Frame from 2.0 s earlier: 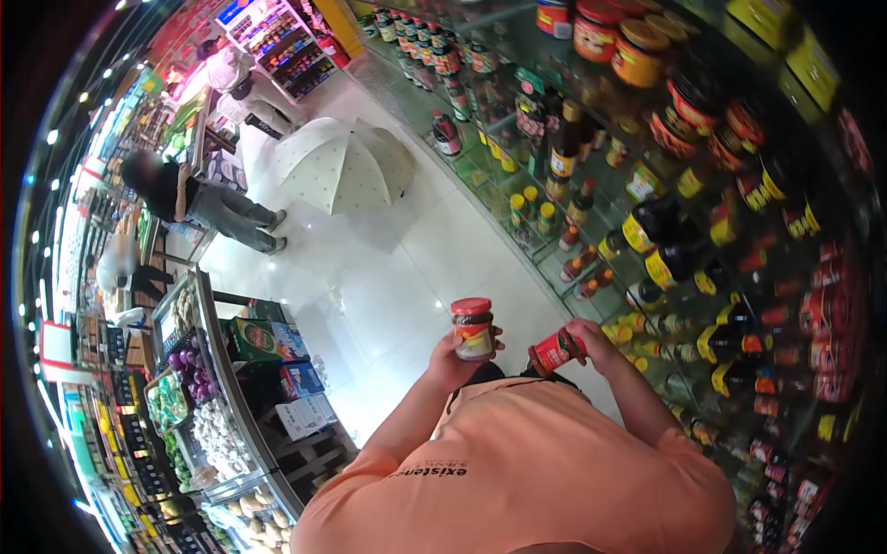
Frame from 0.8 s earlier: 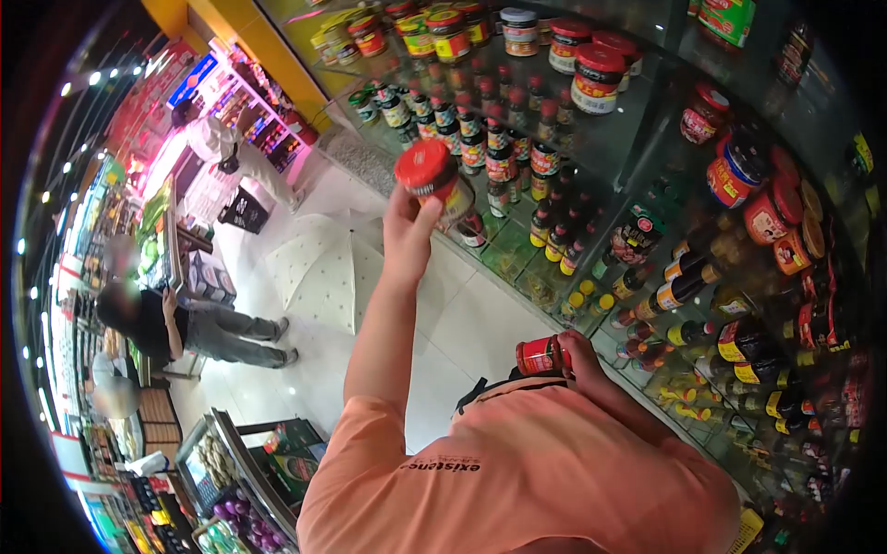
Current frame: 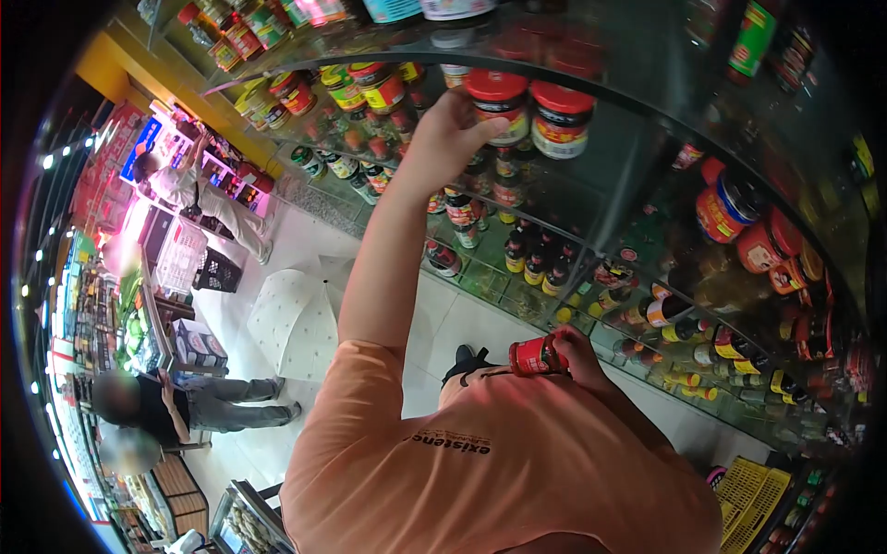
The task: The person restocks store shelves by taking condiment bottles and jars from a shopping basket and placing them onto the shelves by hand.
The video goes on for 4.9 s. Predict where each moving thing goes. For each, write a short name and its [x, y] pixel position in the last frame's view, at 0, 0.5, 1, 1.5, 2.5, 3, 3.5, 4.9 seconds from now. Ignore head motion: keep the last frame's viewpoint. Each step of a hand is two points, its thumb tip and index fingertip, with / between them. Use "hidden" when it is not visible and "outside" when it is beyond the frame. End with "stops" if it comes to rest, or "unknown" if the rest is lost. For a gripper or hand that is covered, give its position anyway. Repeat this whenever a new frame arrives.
red-labelled jar with yellow-topped lid: [536, 356] [462, 304] [381, 261] [354, 237] [315, 87] [328, 76] hidden hidden
left hand: [501, 121]/[487, 91] [429, 241]/[424, 197] [365, 272]/[381, 253] [345, 267]/[345, 218] [324, 106]/[312, 92] [334, 87]/[325, 73] [308, 91]/[299, 91] [435, 346]/[433, 346]
right hand: [554, 342]/[552, 342] [485, 284]/[485, 290] [395, 239]/[393, 248] [349, 260]/[372, 218] [424, 290]/[423, 285] [452, 298]/[448, 292] [489, 304]/[484, 298] [504, 437]/[511, 428]

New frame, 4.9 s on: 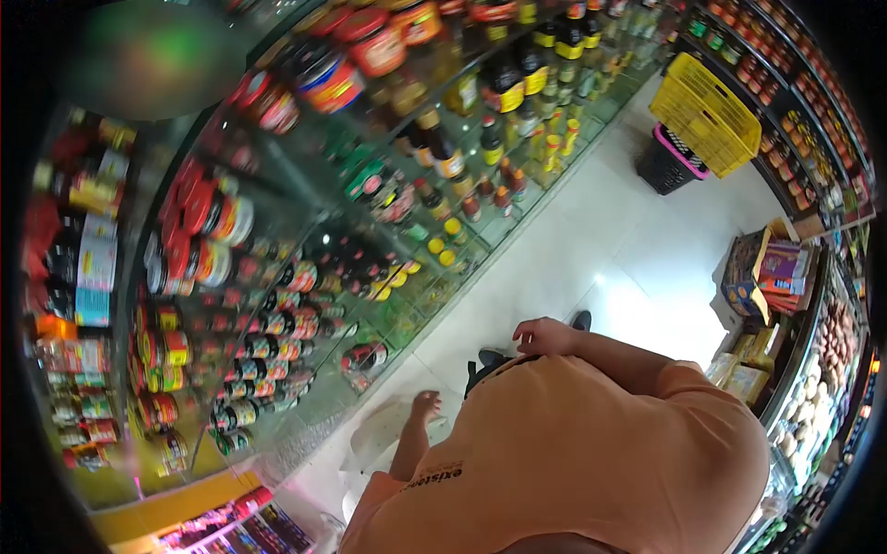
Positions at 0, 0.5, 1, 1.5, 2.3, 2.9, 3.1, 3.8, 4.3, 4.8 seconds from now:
tall dark sauce jar with red lid and red label: hidden hidden [704, 114] [704, 114] [704, 114] [704, 114] [704, 114] [712, 100] [719, 88] [722, 82]
left hand: [435, 391]/[435, 392] [541, 326]/[535, 331] [596, 263]/[590, 267] [629, 177]/[625, 181] [646, 194]/[641, 194] [668, 186]/[664, 191] [689, 217]/[684, 223] [728, 190]/[725, 199] [709, 121]/[704, 123] [736, 78]/[727, 82]
right hand: [524, 350]/[519, 340] [692, 322]/[691, 325] [728, 292]/[726, 296] [744, 195]/[742, 195] [732, 121]/[730, 125] [719, 96]/[720, 98] [714, 101]/[715, 97] [705, 107]/[708, 104] [733, 81]/[724, 72] [735, 63]/[717, 51]

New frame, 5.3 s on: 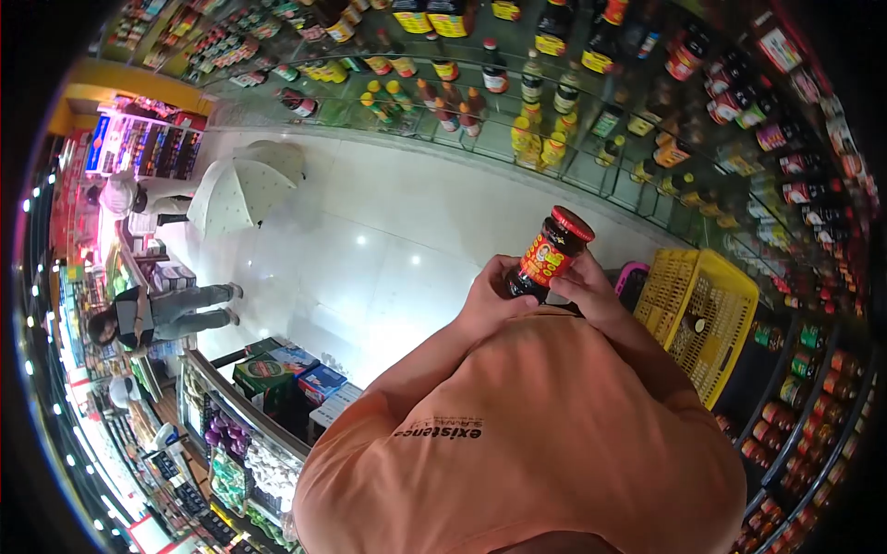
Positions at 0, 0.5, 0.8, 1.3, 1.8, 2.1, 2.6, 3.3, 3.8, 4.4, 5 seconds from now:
tall dark sauce jar with red lid and red label: [549, 253] [530, 276] [581, 332] [661, 489] [642, 538] [669, 531] [731, 507] [770, 470] [790, 414] [843, 359] [864, 312]
jar with lavender label and pale-topped lid: [697, 325] [697, 325] [697, 325] [697, 325] [697, 325] [697, 325] [697, 325] [697, 325] [697, 325] [704, 326] [774, 336]
left hand: [537, 299]/[527, 264] [514, 315]/[506, 278] [558, 365]/[558, 326] [634, 471]/[642, 460] [665, 434]/[665, 422] [662, 412]/[656, 403] [668, 387]/[665, 385] [708, 398]/[701, 391] [714, 341]/[708, 318] [714, 329]/[701, 318] [786, 352]/[775, 351]
right hand: [552, 284]/[553, 239] [525, 292]/[533, 258] [580, 352]/[589, 319] [658, 496]/[666, 479] [644, 538]/[647, 532] [670, 529]/[671, 526] [731, 506]/[731, 501] [767, 467]/[768, 462] [785, 414]/[786, 408] [836, 361]/[839, 354] [860, 306]/[863, 301]

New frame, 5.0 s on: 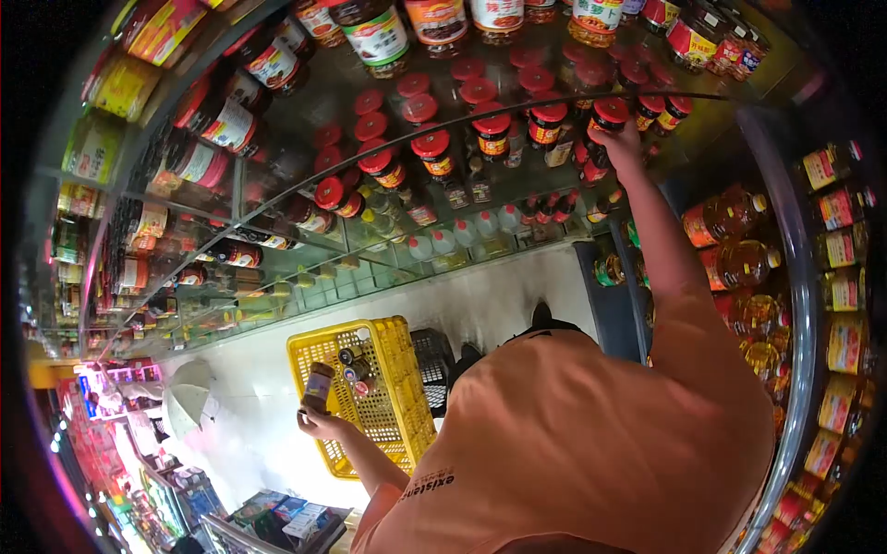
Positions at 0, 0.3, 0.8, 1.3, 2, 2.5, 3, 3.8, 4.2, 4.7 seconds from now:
tall dark sauce jar with red lid and red label: [607, 127] [607, 113] [630, 109] [630, 109] [630, 109] [630, 109] hidden hidden hidden hidden
jar with lavender label and pale-topped lid: [317, 389] [360, 359] [520, 273] [596, 233] [677, 24] [671, 12] [644, 19] hidden hidden hidden
left hand: [307, 407]/[301, 410] [331, 375]/[325, 361] [480, 245]/[482, 229] [609, 209]/[572, 192] [466, 341]/[466, 340] [463, 381]/[460, 380] [403, 390]/[404, 389] [347, 374]/[329, 372] [354, 371]/[339, 370] [345, 401]/[327, 400]
right hand: [592, 131]/[606, 109] [589, 121]/[603, 101] [578, 244]/[564, 220] [604, 265]/[612, 212] [664, 44]/[679, 19] [652, 33]/[673, 36] [631, 40]/[643, 26] [415, 123]/[428, 103] [424, 112]/[434, 101] [421, 122]/[427, 103]

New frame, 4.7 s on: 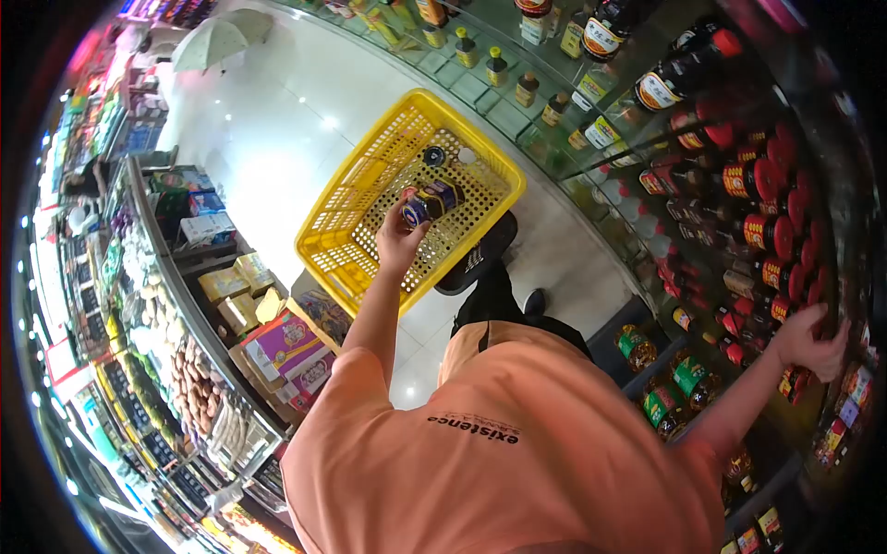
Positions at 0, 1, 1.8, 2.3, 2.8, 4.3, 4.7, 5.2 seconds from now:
blue-lidded jar with blue and yellow label: [431, 204] [430, 443] [290, 368] [256, 323] [186, 279] [167, 81] [162, 19] hidden
left hand: [428, 225]/[408, 201] [389, 449]/[393, 413] [278, 397]/[283, 374] [238, 334]/[250, 328] [179, 288]/[185, 282] [157, 95]/[163, 84] [167, 55]/[175, 46] [216, 53]/[220, 54]
right hand: [831, 300]/[844, 316] [440, 467]/[417, 434] [282, 393]/[287, 360] [240, 343]/[247, 309] [170, 293]/[176, 269] [148, 92]/[161, 70] [147, 33]/[157, 9] unknown

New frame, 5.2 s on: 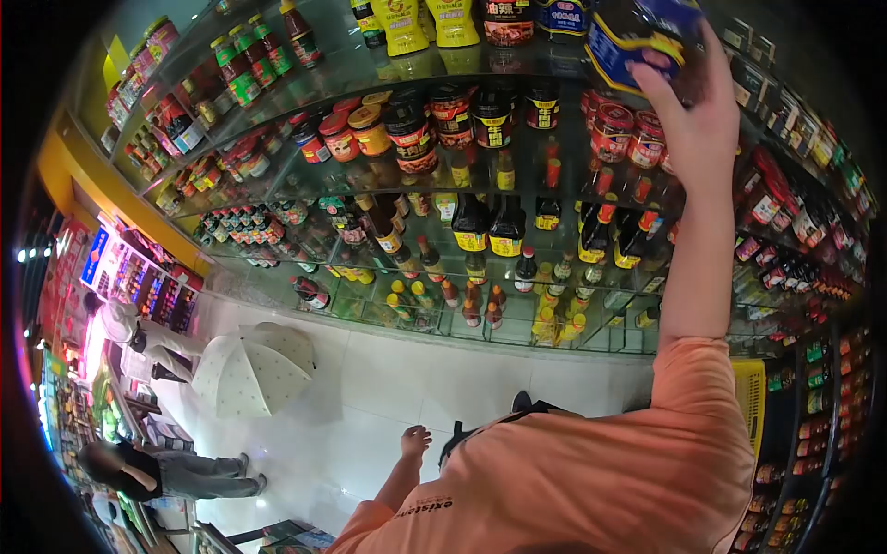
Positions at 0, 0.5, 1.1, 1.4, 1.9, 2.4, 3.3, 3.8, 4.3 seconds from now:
blue-lidded jar with blue and yellow label: [644, 44] [560, 19] [561, 17] [561, 17] [561, 17] [561, 17] hidden hidden hidden
black-lidded chili sauce jar: [698, 398] [698, 398] [698, 398] [698, 398] [698, 398] [698, 398] [698, 398] [696, 392] [736, 391]
left hand: [423, 428]/[424, 427] [414, 403]/[417, 404] [395, 388]/[398, 390] [417, 387]/[416, 388] [508, 414]/[507, 412] [550, 402]/[546, 400] [555, 446]/[551, 442] [583, 472]/[576, 472] [690, 393]/[687, 387]
right hand: [636, 70]/[680, 21] [561, 22]/outside [568, 53]/[593, 22] [557, 353]/[564, 336] [606, 493]/[605, 490] [652, 468]/[650, 464] [711, 404]/[716, 396] [699, 395]/[705, 386] [754, 387]/[751, 377]

